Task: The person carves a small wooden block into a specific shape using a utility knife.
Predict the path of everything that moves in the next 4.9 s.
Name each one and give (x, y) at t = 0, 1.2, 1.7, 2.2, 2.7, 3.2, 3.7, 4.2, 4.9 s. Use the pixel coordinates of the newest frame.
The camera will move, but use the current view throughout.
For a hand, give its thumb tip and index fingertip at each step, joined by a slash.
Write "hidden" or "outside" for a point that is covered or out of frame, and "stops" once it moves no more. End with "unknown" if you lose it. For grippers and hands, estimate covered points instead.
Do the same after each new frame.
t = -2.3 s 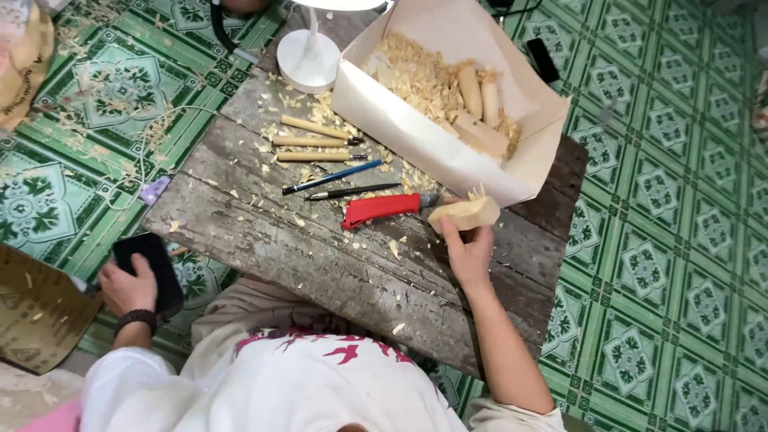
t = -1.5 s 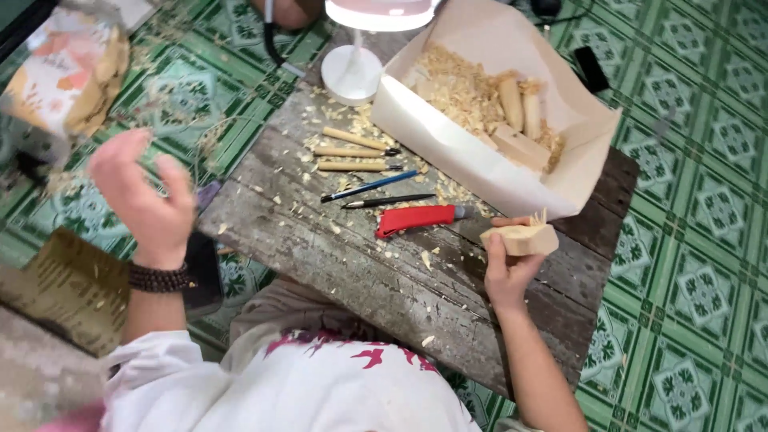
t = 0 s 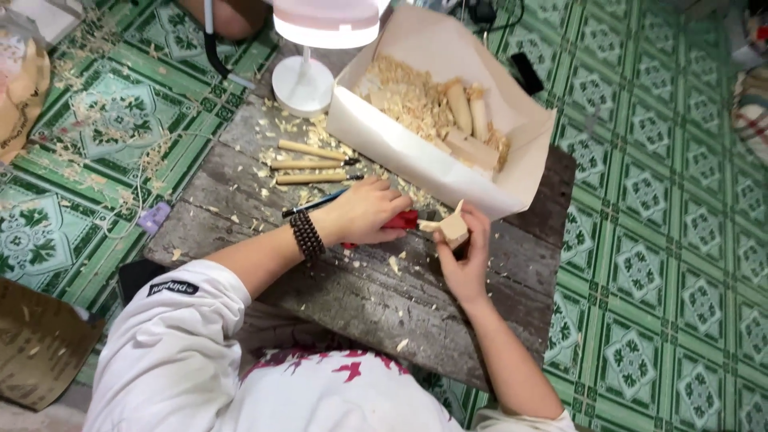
small wooden block: (452, 230) (448, 235) (430, 245) (420, 253) (428, 253) (428, 256) (425, 258) stops
red utility knife: (397, 221) (413, 198) (409, 201) (409, 219) (413, 229) stops
left hand: (402, 234)/(402, 205) (411, 208)/(419, 186) (422, 224)/(423, 213) (420, 236)/(411, 235) (424, 251)/(414, 243) (429, 257)/(417, 245) (424, 260)/(419, 238) (420, 265)/(415, 239) (418, 268)/(416, 238)
right hand: (436, 234)/(458, 217) (431, 245)/(450, 228) (427, 248)/(433, 230) (421, 253)/(424, 239) (422, 257)/(435, 240) (421, 256)/(432, 242) (418, 257)/(427, 244) (420, 259)/(422, 247) (422, 260)/(419, 248)

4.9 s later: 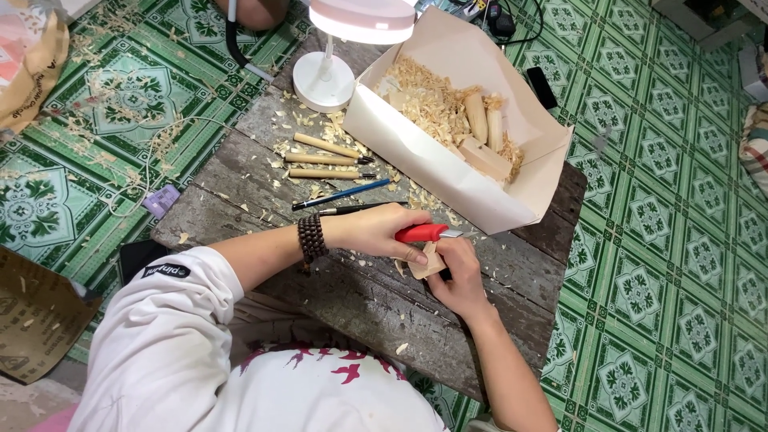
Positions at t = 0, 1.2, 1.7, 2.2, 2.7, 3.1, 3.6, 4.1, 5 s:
small wooden block: (427, 263) (428, 259) (428, 261) (427, 261) (441, 257) (441, 256) (454, 249) (453, 250) (461, 246)
red utility knife: (420, 233) (420, 232) (420, 232) (419, 227) (417, 229) (416, 229) (415, 226) (415, 226) (402, 215)
left hand: (425, 269)/(423, 240) (425, 264)/(427, 239) (428, 263)/(434, 231) (427, 255)/(430, 235) (427, 245)/(434, 237) (424, 244)/(439, 232) (424, 239)/(429, 233) (419, 244)/(424, 242) (425, 210)/(417, 237)
right hand: (427, 262)/(426, 249) (426, 260)/(429, 249) (425, 260)/(430, 249) (422, 259)/(427, 246) (432, 252)/(443, 228) (428, 254)/(441, 237) (430, 251)/(451, 231) (423, 258)/(441, 238) (434, 253)/(453, 241)

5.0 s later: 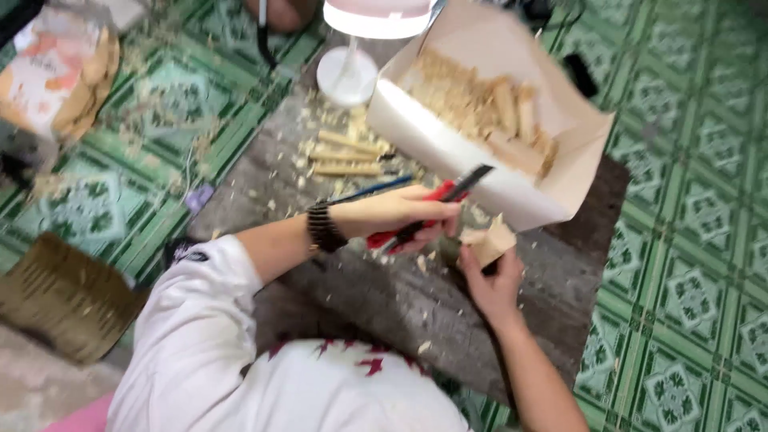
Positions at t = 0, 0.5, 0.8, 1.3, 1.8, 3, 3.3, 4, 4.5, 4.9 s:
small wooden block: (491, 244) (490, 240) (478, 243) (483, 236) (474, 237) (467, 243) stops
red utility knife: (428, 211) (517, 120) (429, 200) (416, 211) (417, 213) (421, 218) (421, 222) (424, 233) stops
left hand: (452, 206)/(443, 234) (556, 114)/(530, 143) (434, 225)/(450, 215) (400, 228)/(421, 200) (414, 225)/(426, 207) (412, 226)/(431, 205) (415, 226)/(428, 212) stops
right hand: (462, 250)/(482, 238) (464, 249)/(484, 228) (453, 255)/(475, 234) (461, 246)/(472, 232) (453, 248)/(464, 235) (463, 245)/(461, 231) (459, 245)/(459, 234) stops

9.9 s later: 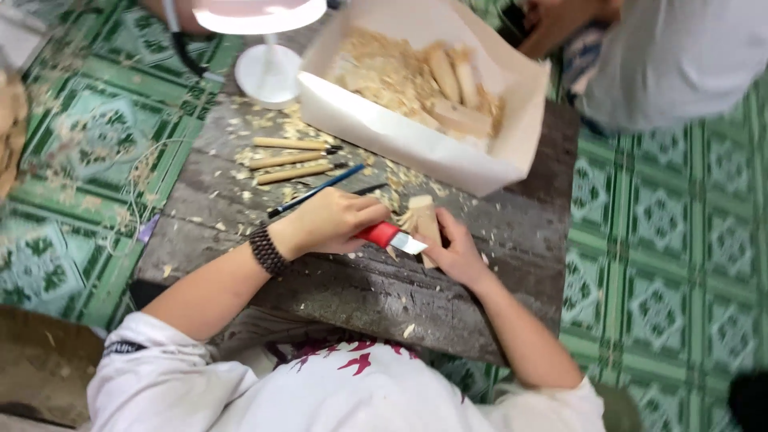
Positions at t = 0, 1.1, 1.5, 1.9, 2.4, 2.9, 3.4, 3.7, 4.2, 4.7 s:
red utility knife: (382, 234) (366, 231) (365, 231) (367, 230) (371, 230) stops

